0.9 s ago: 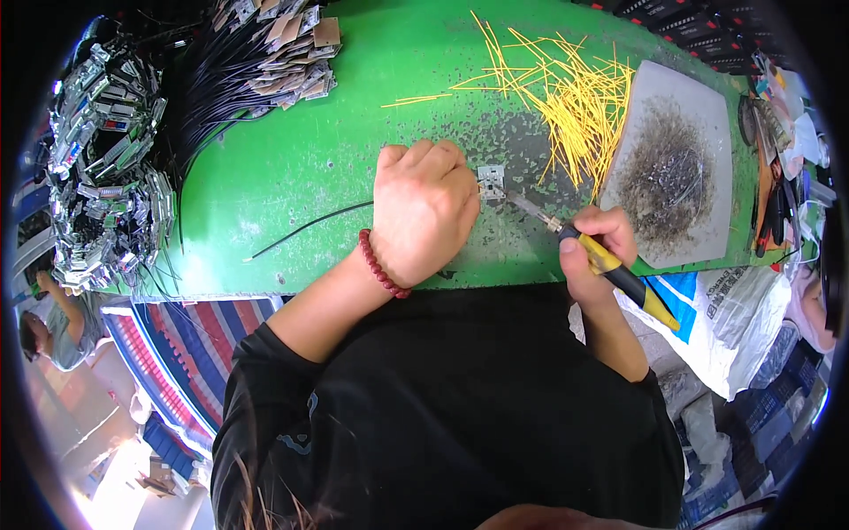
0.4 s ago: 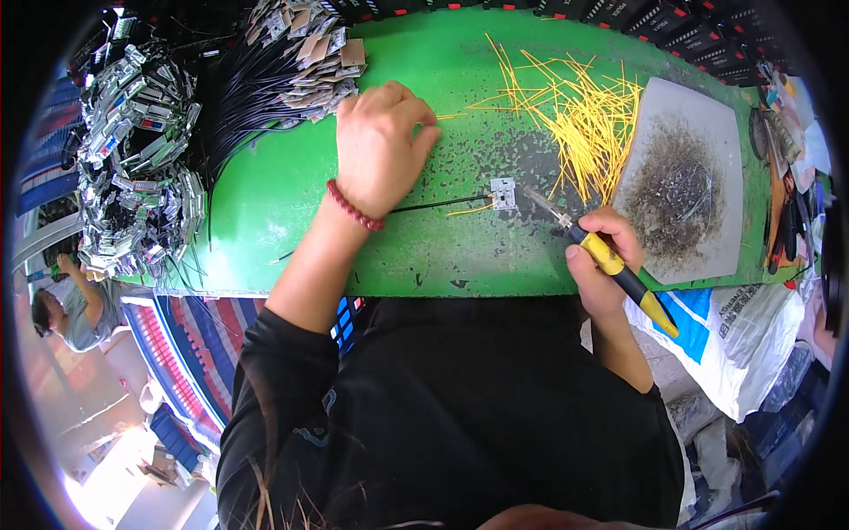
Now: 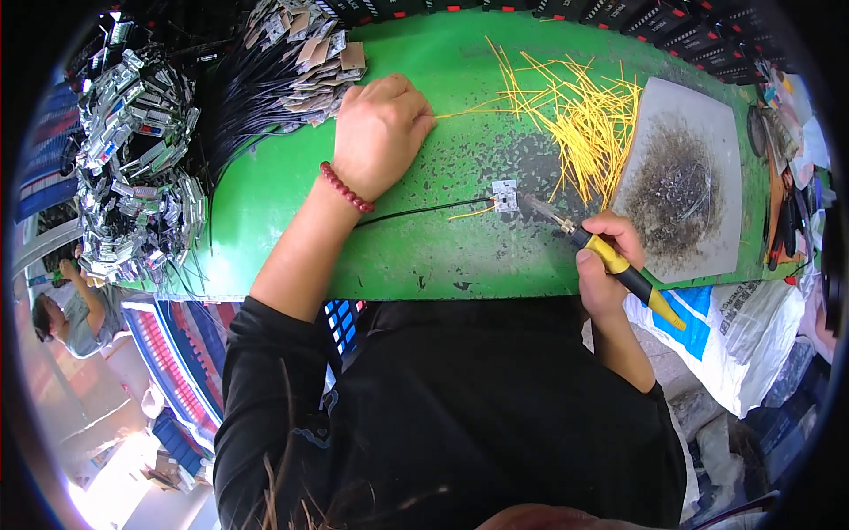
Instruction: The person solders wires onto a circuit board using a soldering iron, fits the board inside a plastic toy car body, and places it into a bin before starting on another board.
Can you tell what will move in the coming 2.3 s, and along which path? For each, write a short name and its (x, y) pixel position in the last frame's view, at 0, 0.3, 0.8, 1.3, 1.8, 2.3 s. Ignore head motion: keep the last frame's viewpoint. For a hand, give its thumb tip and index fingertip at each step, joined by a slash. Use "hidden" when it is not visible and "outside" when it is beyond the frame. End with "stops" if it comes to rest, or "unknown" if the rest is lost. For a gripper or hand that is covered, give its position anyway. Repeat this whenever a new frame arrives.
short yellow wire: hidden hidden hidden hidden (471, 180) (490, 211)
left hand: (427, 119)/(420, 115) (430, 116)/(422, 112) (423, 116)/(412, 114) (429, 120)/(423, 112) (457, 185)/(455, 173) (480, 208)/(476, 212)
right hand: (577, 253)/(587, 226) (579, 252)/(591, 226) (583, 249)/(592, 224) (583, 250)/(593, 225) (595, 251)/(597, 228) (577, 251)/(591, 238)

